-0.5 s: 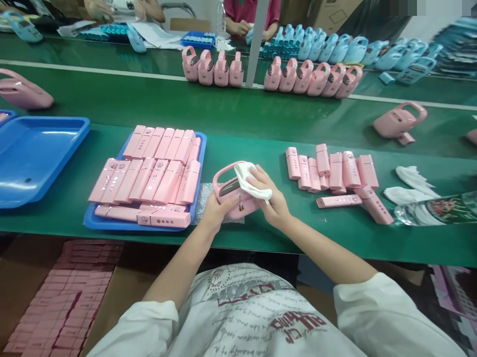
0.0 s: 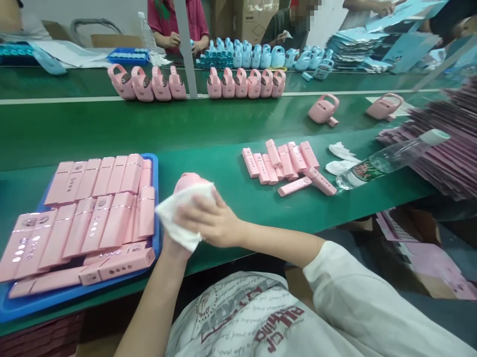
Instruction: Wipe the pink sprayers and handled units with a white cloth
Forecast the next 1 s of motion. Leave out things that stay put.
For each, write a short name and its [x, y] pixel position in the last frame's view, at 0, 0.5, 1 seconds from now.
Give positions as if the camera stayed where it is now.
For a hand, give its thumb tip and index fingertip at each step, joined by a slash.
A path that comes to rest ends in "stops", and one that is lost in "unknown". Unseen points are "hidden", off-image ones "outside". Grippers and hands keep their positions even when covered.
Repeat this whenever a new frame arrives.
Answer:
pink handled unit: [190, 208] [181, 203] [194, 202]
white cloth: [183, 213] [197, 200] [215, 192]
right hand: [196, 230]/[177, 220] [202, 214]/[186, 204] [221, 179]/[202, 189]

